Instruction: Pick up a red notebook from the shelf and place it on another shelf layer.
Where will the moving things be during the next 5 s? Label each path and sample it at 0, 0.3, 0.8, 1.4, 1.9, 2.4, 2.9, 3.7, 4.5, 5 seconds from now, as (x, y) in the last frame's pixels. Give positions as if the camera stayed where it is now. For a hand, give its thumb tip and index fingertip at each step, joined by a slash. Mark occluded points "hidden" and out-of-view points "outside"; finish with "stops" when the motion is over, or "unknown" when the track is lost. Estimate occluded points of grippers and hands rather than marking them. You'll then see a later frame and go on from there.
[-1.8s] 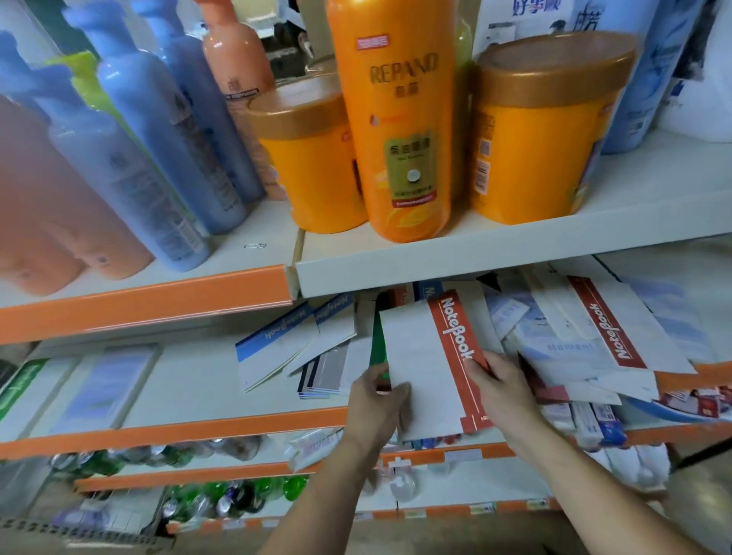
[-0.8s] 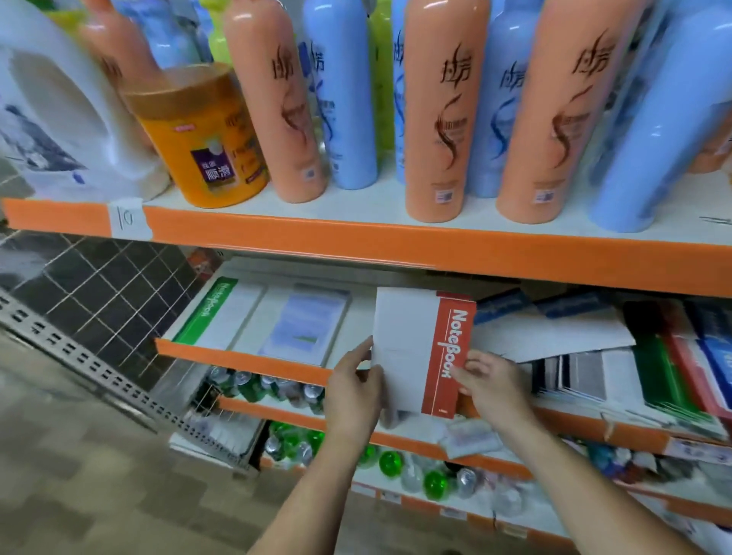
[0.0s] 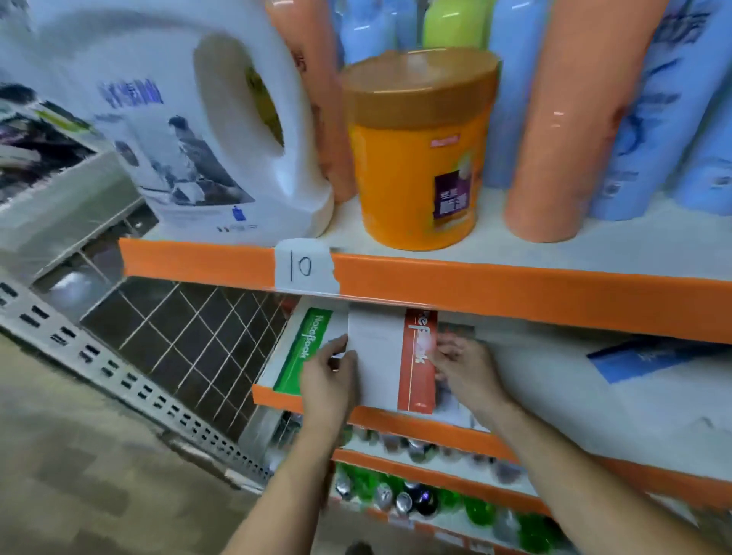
red and white notebook: (391, 359) (309, 342) (306, 347) stops
left hand: (349, 353)/(345, 339) (284, 341)/(288, 328) (287, 357)/(294, 341) (291, 364)/(294, 349) (283, 389)/(287, 351) (284, 388)/(286, 351) (289, 385)/(286, 352) (292, 377)/(286, 348) stops
right hand: (429, 358)/(426, 345) (365, 359)/(354, 337) (350, 362)/(351, 355) (334, 374)/(337, 359) (328, 406)/(344, 363) (337, 385)/(344, 364) (334, 383)/(345, 352) (341, 384)/(344, 371) stops

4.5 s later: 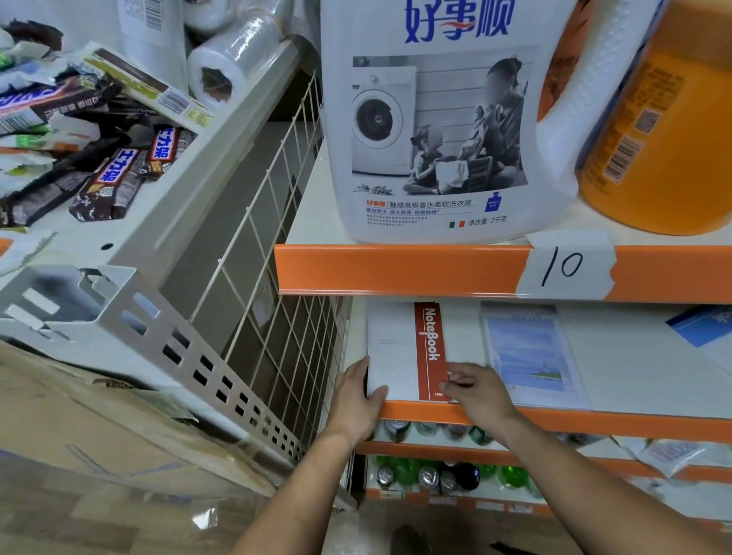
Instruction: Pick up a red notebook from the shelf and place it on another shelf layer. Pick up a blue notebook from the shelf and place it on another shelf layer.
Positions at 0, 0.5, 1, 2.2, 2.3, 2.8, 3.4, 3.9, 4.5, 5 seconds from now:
red and white notebook: (407, 350) (407, 349) (405, 349) (368, 339) stops
left hand: (384, 385)/(367, 353) (385, 386)/(366, 354) (392, 373)/(373, 341) outside outside outside outside outside outside outside
right hand: (440, 384)/(439, 365) (441, 385)/(441, 365) (455, 371)/(457, 354) outside outside outside outside outside outside outside

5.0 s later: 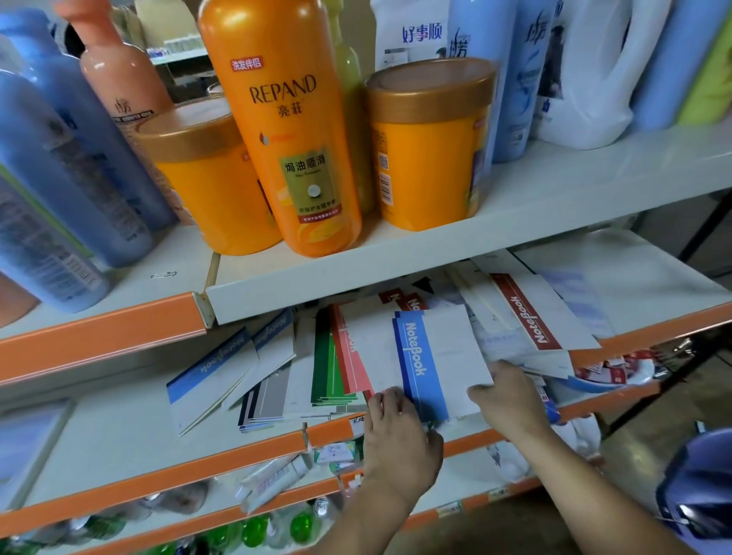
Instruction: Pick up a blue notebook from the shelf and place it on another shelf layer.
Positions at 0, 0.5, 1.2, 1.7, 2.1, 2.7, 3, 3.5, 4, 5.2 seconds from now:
blue and white notebook stack: (443, 363) (392, 369) (26, 516) outside outside outside outside outside outside outside
left hand: (432, 425)/(409, 401) (356, 400)/(348, 391) outside outside outside outside outside outside outside outside
right hand: (476, 388)/(475, 387) (418, 399)/(413, 381) (72, 512)/(66, 525) outside outside outside outside outside outside outside

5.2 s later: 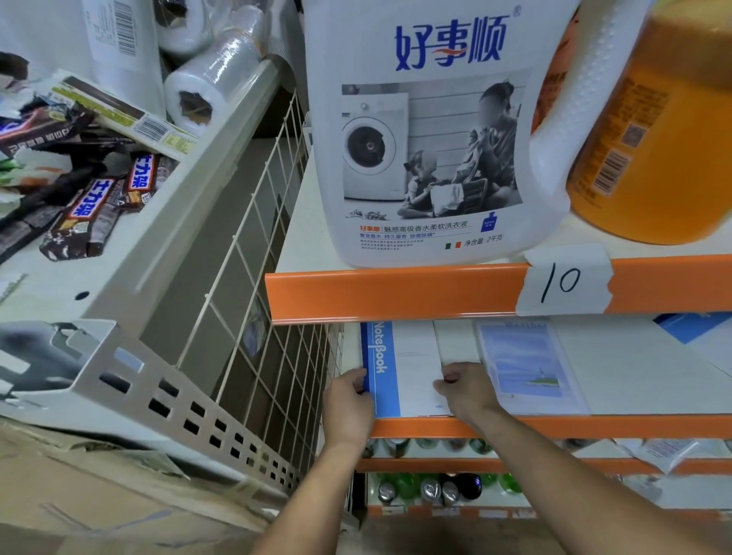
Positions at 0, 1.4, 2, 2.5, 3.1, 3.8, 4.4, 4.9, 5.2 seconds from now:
blue and white notebook bunch: (703, 338) (703, 338) (703, 338) (703, 338) (704, 346) outside outside outside outside
left hand: (369, 391)/(382, 371) (441, 365)/(433, 331) outside/(711, 323) outside outside/(712, 339) outside outside outside outside
right hand: (439, 380)/(439, 373) (493, 366)/(504, 344) outside outside outside outside outside outside outside

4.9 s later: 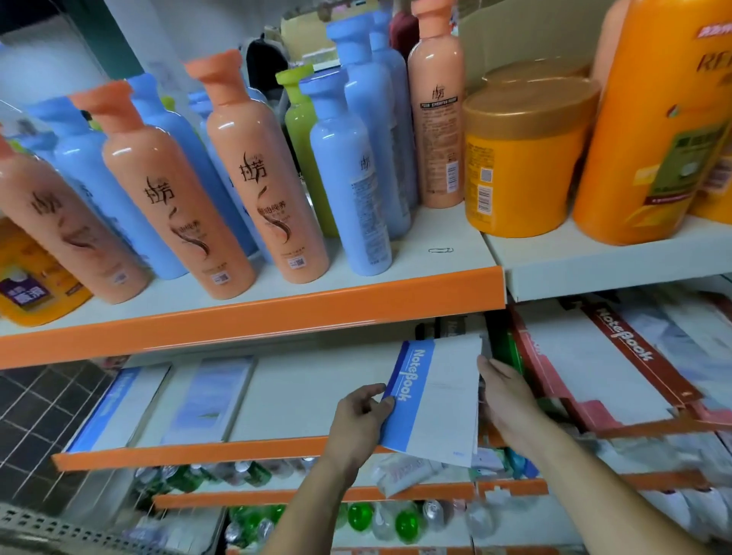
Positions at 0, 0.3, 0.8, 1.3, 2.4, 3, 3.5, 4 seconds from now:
blue and white notebook bunch: (435, 398) (387, 390) (260, 403) (181, 415) (124, 397) (139, 409) (138, 411) (130, 412)
left hand: (390, 398)/(391, 389) (335, 391)/(339, 384) (187, 420)/(189, 408) (104, 444)/(105, 431) (66, 410)/(72, 398) (80, 418)/(93, 405) (80, 424)/(94, 410) (76, 426)/(86, 412)
right hand: (476, 357)/(457, 359) (422, 351)/(409, 357) (275, 384)/(267, 374) (182, 411)/(184, 393) (119, 408)/(112, 385) (136, 423)/(141, 408) (135, 428)/(133, 419) (114, 450)/(132, 420)

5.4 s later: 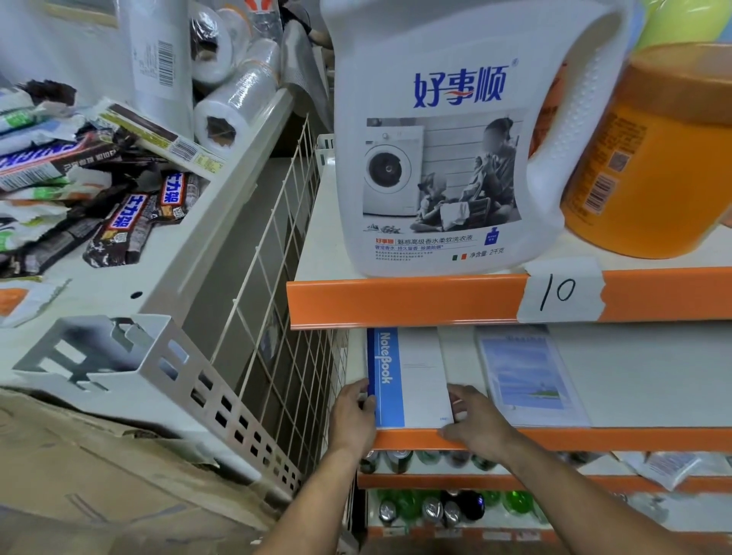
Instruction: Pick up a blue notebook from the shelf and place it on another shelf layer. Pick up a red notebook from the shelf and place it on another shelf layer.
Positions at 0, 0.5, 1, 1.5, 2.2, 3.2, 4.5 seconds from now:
blue and white notebook bunch: (408, 378) (407, 376) (394, 362) stops
left hand: (369, 395)/(369, 376) (380, 398)/(378, 382) (481, 392)/(461, 350) outside/(689, 426) outside outside outside
right hand: (442, 436)/(442, 390) (445, 433)/(445, 388) (561, 393)/(555, 336) outside outside outside outside

